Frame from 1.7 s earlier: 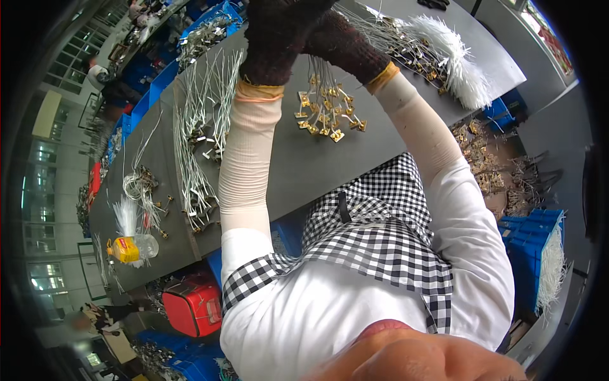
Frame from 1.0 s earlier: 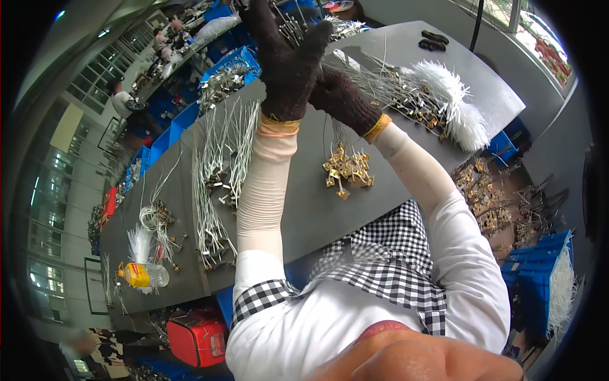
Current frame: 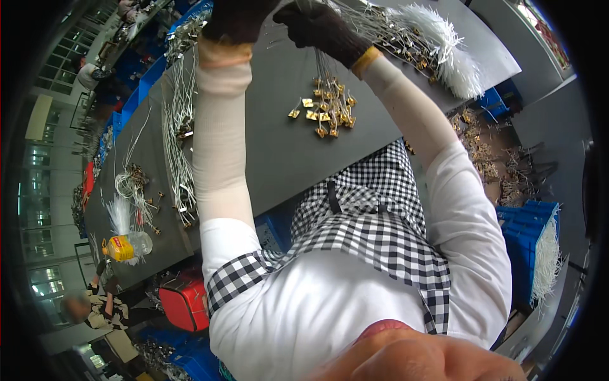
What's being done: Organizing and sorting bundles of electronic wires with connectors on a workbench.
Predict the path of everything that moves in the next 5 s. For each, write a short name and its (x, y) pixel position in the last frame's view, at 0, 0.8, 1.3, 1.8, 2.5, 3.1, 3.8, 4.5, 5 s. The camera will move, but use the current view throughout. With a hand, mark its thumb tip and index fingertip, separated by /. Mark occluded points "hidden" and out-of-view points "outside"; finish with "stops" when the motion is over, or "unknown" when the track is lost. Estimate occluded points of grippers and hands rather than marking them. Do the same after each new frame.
wire bundle with brass connectors: (325, 76) (323, 75) (322, 76) (321, 70) (326, 70) (322, 66) (322, 64) (330, 55) (326, 56)
right hand: (278, 21)/(282, 29) (351, 76)/(352, 62) (342, 138)/(337, 124) (344, 137)/(342, 124) (354, 129)/(343, 115) (347, 125)/(338, 117) (356, 108)/(356, 102) (345, 104)/(339, 101) (340, 86)/(338, 84)

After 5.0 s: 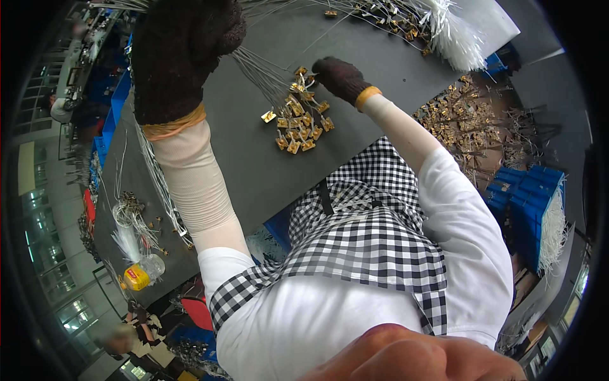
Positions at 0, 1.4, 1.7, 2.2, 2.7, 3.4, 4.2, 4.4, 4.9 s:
wire bundle with brass connectors: (281, 88) (286, 80) (284, 82) (276, 88) (272, 91) (280, 114) (255, 101) (263, 95) (262, 102)
left hand: outside outside outside outside outside outside (295, 93)/(287, 90) (292, 100)/(295, 94) (296, 109)/(291, 109)
right hand: (320, 73)/(318, 71) (319, 78)/(317, 70) (326, 84)/(328, 80) (298, 88)/(293, 86) (313, 82)/(313, 77) unknown

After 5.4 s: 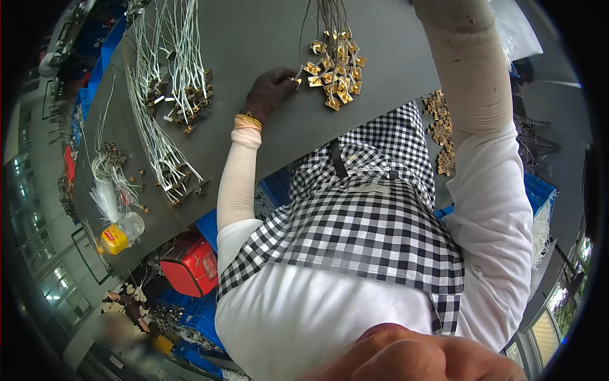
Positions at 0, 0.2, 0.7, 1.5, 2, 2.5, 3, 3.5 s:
wire bundle with brass connectors: (333, 34) (319, 40) (338, 38) (333, 51) (349, 49) (365, 56) (356, 55) (346, 73)
left hand: (291, 80)/(290, 75) (297, 90)/(289, 86) (312, 82)/(307, 72) outside outside outside outside outside
right hand: (297, 111)/(292, 74) (297, 150)/(293, 117) (305, 121)/(305, 81) unknown

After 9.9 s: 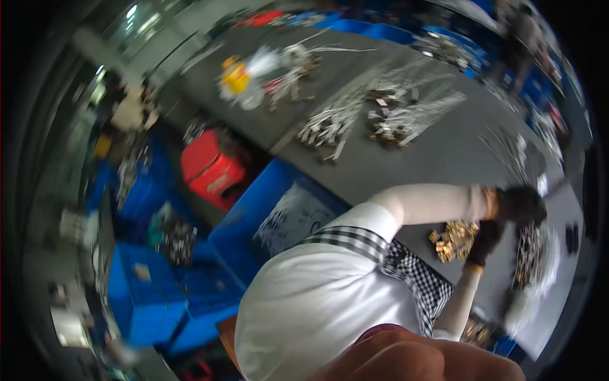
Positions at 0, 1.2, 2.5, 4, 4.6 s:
wire bundle with brass connectors: (466, 233) (494, 235) (473, 213) (482, 195) (479, 207)
white tie strip: hidden hidden (507, 215) hidden (494, 202)
left hand: (543, 223)/(534, 230) (526, 198)/(520, 204) (503, 198)/(503, 192) (499, 198)/(484, 199) (497, 200)/(497, 193)
right hand: (490, 225)/(496, 218) (508, 300)/(507, 297) (504, 224)/(507, 211) (451, 199)/(453, 200) (495, 205)/(493, 202)

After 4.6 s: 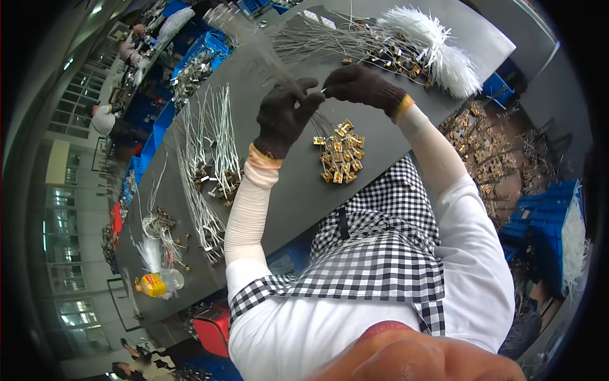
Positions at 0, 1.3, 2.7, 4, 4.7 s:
wire bundle with brass connectors: (320, 120) (308, 94) (322, 110) (318, 97) (315, 98)
white tie strip: (324, 91) (321, 118) (319, 103) (321, 105) (308, 131)
left hand: (316, 94)/(311, 89) (323, 113)/(320, 104) (308, 133)/(307, 131) (320, 116)/(320, 106) (317, 117)/(319, 110)
right hand: (327, 93)/(324, 91) (333, 102)/(323, 94) (344, 85)/(336, 74) (326, 115)/(326, 108) (350, 83)/(342, 68)

